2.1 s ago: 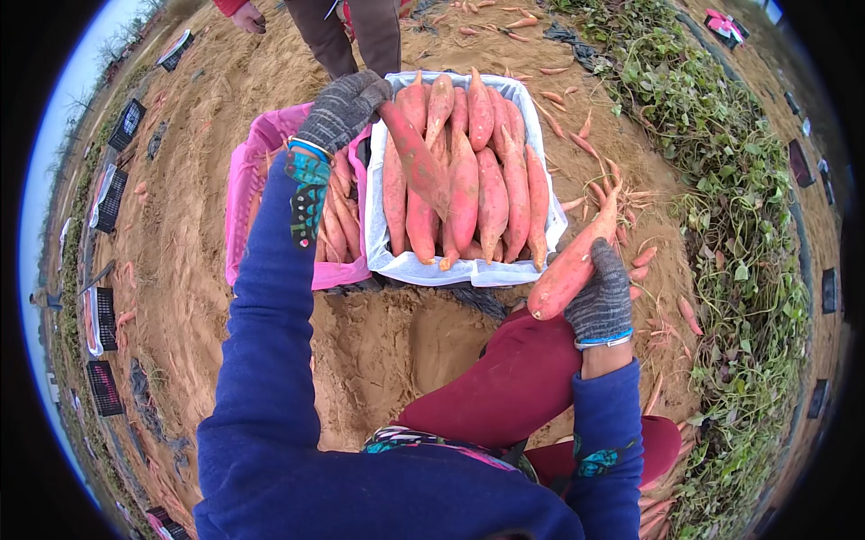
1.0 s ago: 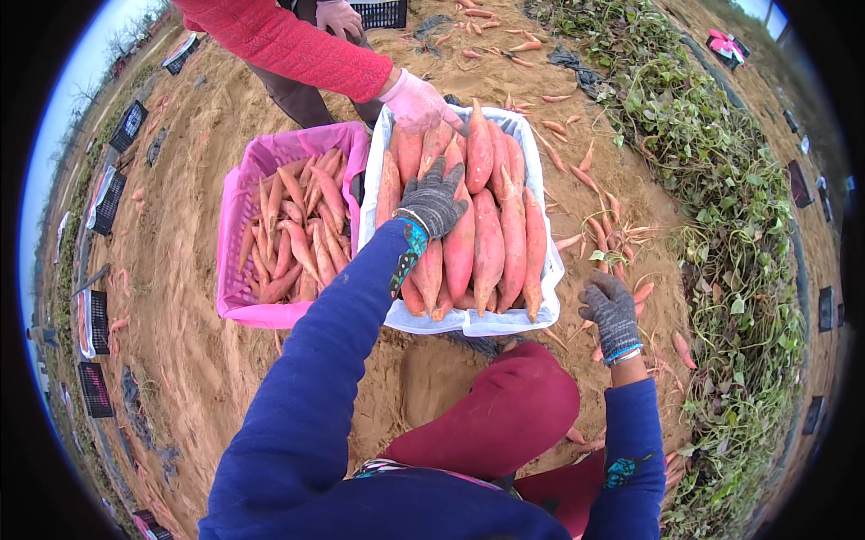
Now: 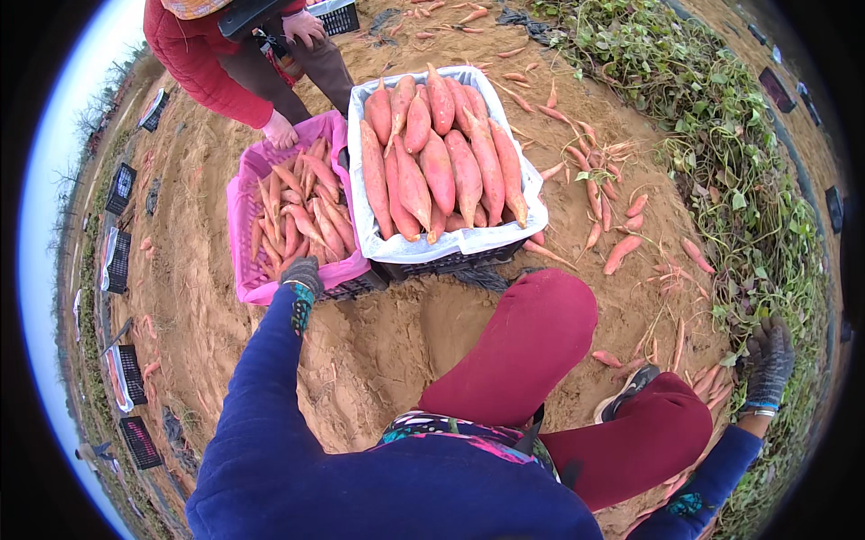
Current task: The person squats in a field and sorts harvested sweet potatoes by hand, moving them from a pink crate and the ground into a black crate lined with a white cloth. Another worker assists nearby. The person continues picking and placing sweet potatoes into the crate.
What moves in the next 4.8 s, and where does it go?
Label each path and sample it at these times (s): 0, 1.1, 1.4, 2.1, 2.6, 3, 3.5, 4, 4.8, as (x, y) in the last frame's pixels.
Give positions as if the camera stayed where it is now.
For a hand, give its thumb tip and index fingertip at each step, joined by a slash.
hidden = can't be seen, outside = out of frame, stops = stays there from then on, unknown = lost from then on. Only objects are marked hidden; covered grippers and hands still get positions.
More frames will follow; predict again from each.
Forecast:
black crate with pink liner: (300, 209) (288, 226) (283, 229) (269, 223) (226, 324) (284, 404) (356, 416) (458, 489) outside
left hand: (315, 286)/(311, 269) (314, 297)/(305, 301) (315, 293)/(311, 293) (268, 283)/(267, 272) (233, 396)/(237, 375) (312, 500)/(315, 484) (389, 503)/(392, 487) (467, 538)/(462, 526) outside
right hand: (780, 328)/(776, 315) (625, 328)/(610, 303) (590, 420)/(585, 397) outside outside unknown

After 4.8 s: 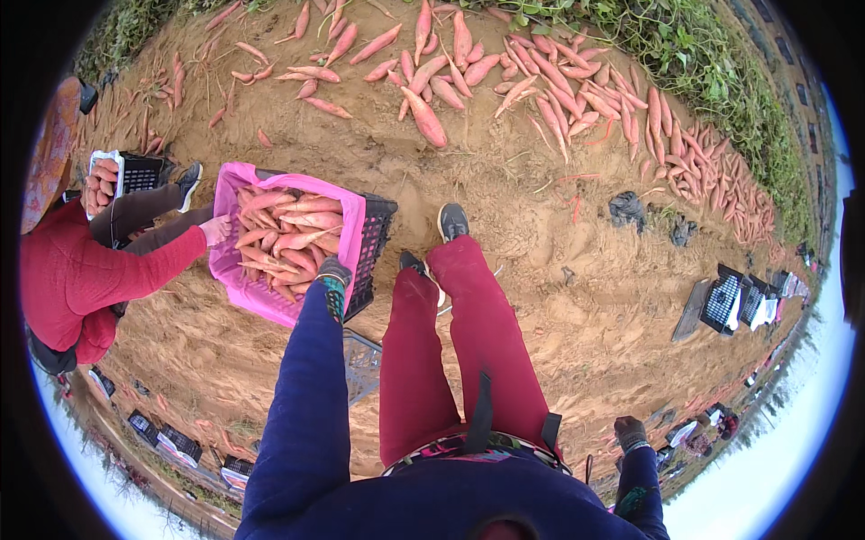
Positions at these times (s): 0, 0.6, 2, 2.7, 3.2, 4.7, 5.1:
black crate with pink liner: (295, 243) (317, 242) (442, 245) (478, 266) (494, 294) (505, 289) (505, 289)
left hand: (343, 269)/(340, 259) (373, 250)/(367, 243) (478, 262)/(466, 247) (514, 305)/(500, 289) (522, 334)/(510, 319) (674, 334)/(669, 333) (689, 331)/(683, 329)
right hand: (617, 426)/(615, 425) (574, 424)/(575, 422) (596, 450)/(593, 449) (655, 412)/(654, 411) (663, 405)/(661, 404) (724, 311)/(727, 310) (722, 307)/(721, 307)

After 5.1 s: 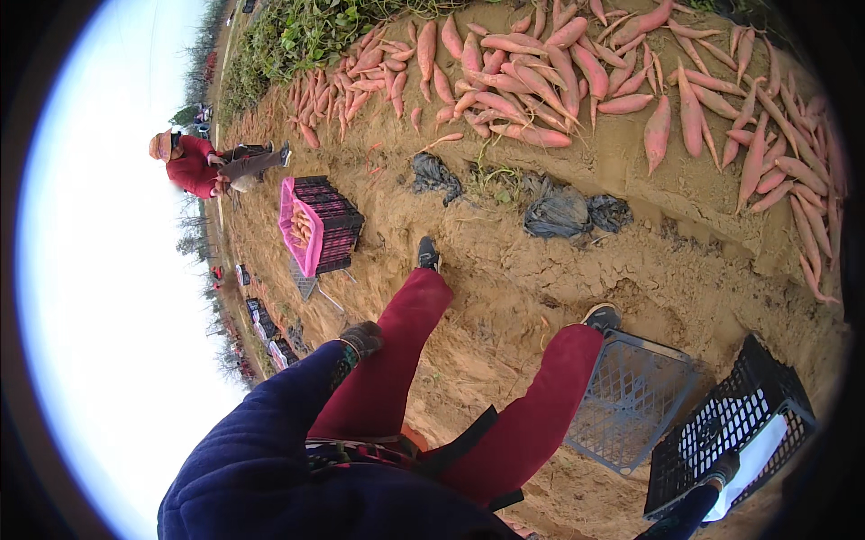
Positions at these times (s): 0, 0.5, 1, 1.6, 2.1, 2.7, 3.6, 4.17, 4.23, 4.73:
black crate with pink liner: (318, 225) (318, 225) (318, 225) (318, 225) (318, 225) (330, 229) (322, 231) (302, 234) stops
black perforated plastic crate: (730, 435) (561, 274) (347, 186) (323, 183) (357, 186) (388, 173) (409, 149) (397, 153) stops
white cloth liner: (750, 462) (643, 282) (324, 155) (311, 178) (343, 193) (377, 190) (399, 169) (386, 173) stops
long slender orange sweet potato: hidden hidden hidden hidden hidden hidden hidden (292, 238) (289, 235) (235, 182)
left hand: (379, 342)/(377, 331) (411, 322)/(417, 308) (315, 220)/(331, 226) (343, 236)/(349, 242) (374, 263)/(387, 264) (315, 273)/(311, 280) (322, 267)/(321, 276) (293, 248)/(296, 247) (290, 255)/(294, 252) (263, 194)/(264, 193)
right hand: (729, 450)/(730, 450) (606, 435)/(613, 426) (306, 202)/(314, 195) (324, 184)/(327, 177) (365, 172)/(381, 154) (361, 146)/(367, 141) (373, 125)/(379, 119) (374, 130)/(380, 120) (372, 132)/(379, 123) (369, 132)/(376, 127)

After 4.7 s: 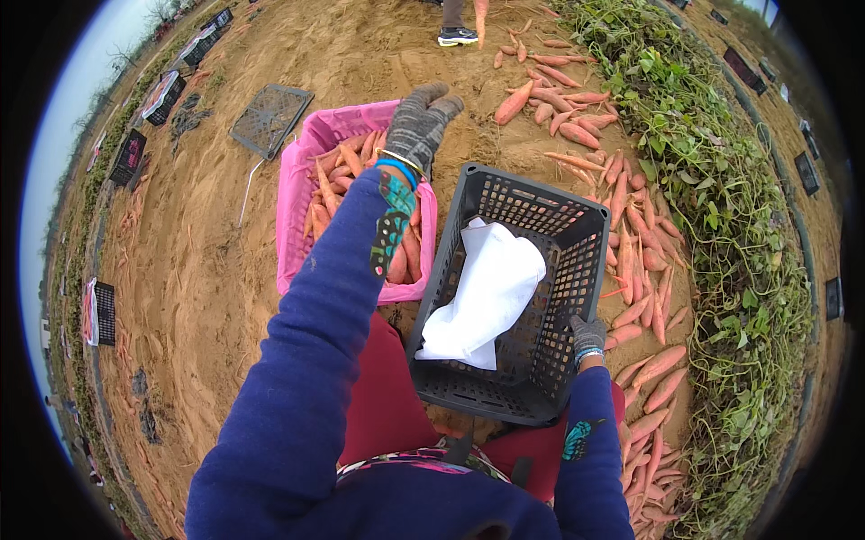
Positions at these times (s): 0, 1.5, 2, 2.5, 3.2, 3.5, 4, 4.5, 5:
black perforated plastic crate: (511, 294) (522, 297) (516, 292) (519, 294) (522, 294) (522, 294) (523, 297) (526, 302) (530, 306)
white cloth liner: (484, 293) (501, 296) (496, 291) (499, 292) (503, 293) (503, 294) (505, 299) (507, 312) (508, 316)
curved pink sweet potato: hidden hidden (358, 230) (358, 230) (363, 216) (368, 213) (349, 231) stops
thin orange sweet potato: hidden hidden hidden hidden hidden hidden (326, 164) (340, 151) (337, 145)
left hand: (452, 113)/(445, 101) (383, 185)/(361, 173) (320, 34)/(302, 13) (329, 227)/(319, 224) (358, 233)/(367, 216) (369, 232)/(376, 222) (335, 201)/(319, 184) (340, 162)/(340, 144) (338, 170)/(328, 159)
right hand: (573, 317)/(578, 317) (585, 333)/(587, 335) (584, 331)/(587, 331) (585, 330)/(590, 330) (586, 332)/(592, 334) (586, 331)/(593, 334) (589, 337)/(593, 336) (589, 342)/(594, 344) (590, 345)/(596, 346)

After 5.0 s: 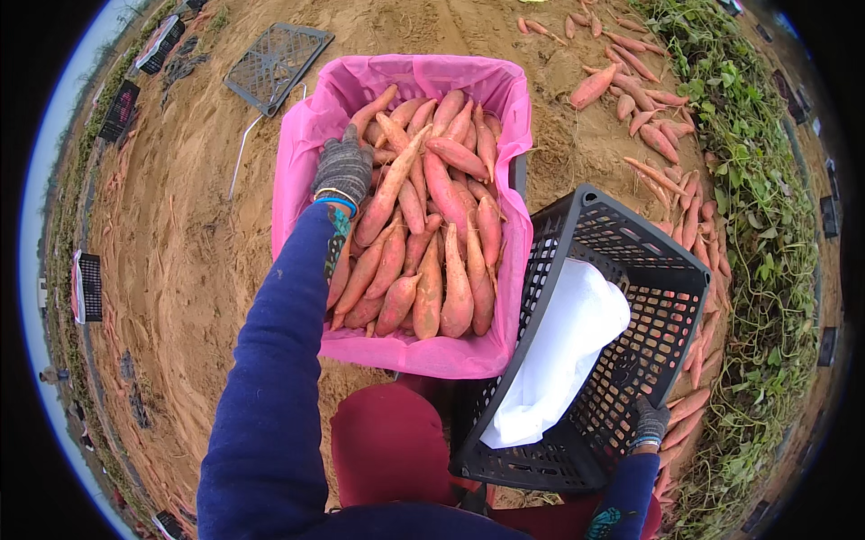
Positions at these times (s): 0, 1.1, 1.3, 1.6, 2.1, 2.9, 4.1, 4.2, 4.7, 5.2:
black perforated plastic crate: (584, 340) (580, 338) (580, 337) (581, 337) (578, 337) (577, 338) (632, 287) (633, 292) (631, 286) (615, 290)
white cloth liner: (558, 348) (556, 345) (553, 344) (554, 343) (551, 337) (545, 339) (611, 304) (605, 297) (612, 302) (587, 299)
thin orange sweet potato: (370, 112) (366, 99) (366, 91) hidden hidden hidden hidden hidden hidden hidden
left hand: (368, 148)/(352, 129) (393, 142)/(384, 112) (403, 140)/(386, 108) (407, 204)/(391, 155) (443, 138)/(425, 96) (485, 141)/(480, 115) (533, 360)/(536, 305) (542, 356)/(542, 300) (536, 322)/(529, 280) (521, 315)/(525, 264)
right hand: (642, 398)/(646, 397) (640, 397)/(644, 397) (640, 396)/(644, 398) (640, 396)/(642, 398) (638, 394)/(644, 395) (634, 395)/(639, 391) (696, 309)/(696, 296) (687, 300)/(686, 289) (682, 290)/(688, 279) (656, 291)/(659, 278)

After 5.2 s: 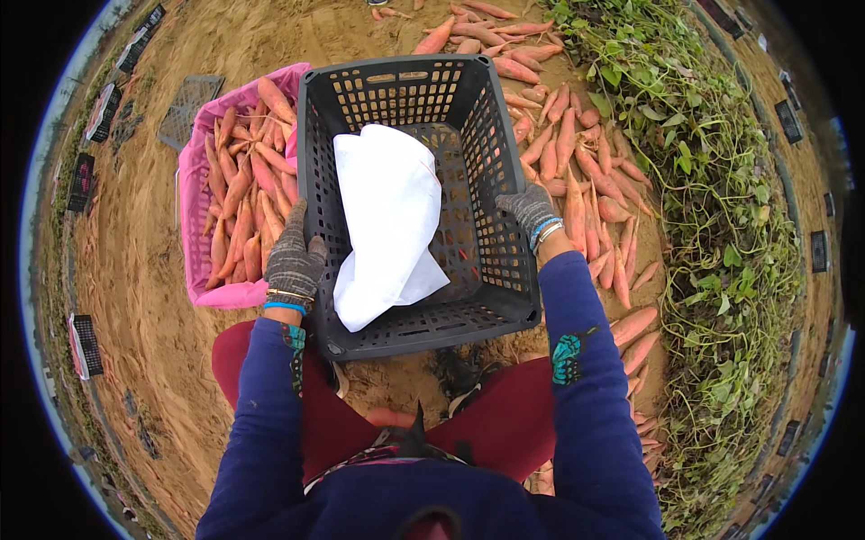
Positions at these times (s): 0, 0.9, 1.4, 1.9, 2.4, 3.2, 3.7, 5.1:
black perforated plastic crate: (416, 205) (430, 201) (438, 205) stops
white cloth liner: (388, 220) (426, 217) (436, 221) (416, 205) (374, 247) (407, 272) (400, 299) (441, 161)
left hand: (312, 241)/(297, 200) (337, 225)/(323, 187) (382, 262)/(377, 221) (398, 230)/(395, 220) (331, 282)/(343, 271) (408, 457)/(417, 437) (367, 303)/(333, 254) (312, 219)/(326, 207)
right hand: (496, 201)/(506, 189) (516, 199)/(520, 187) (465, 169)/(478, 141) (414, 305)/(415, 289) (423, 307)/(410, 276) (374, 350)/(381, 334) (426, 403)/(432, 392) (581, 186)/(577, 162)

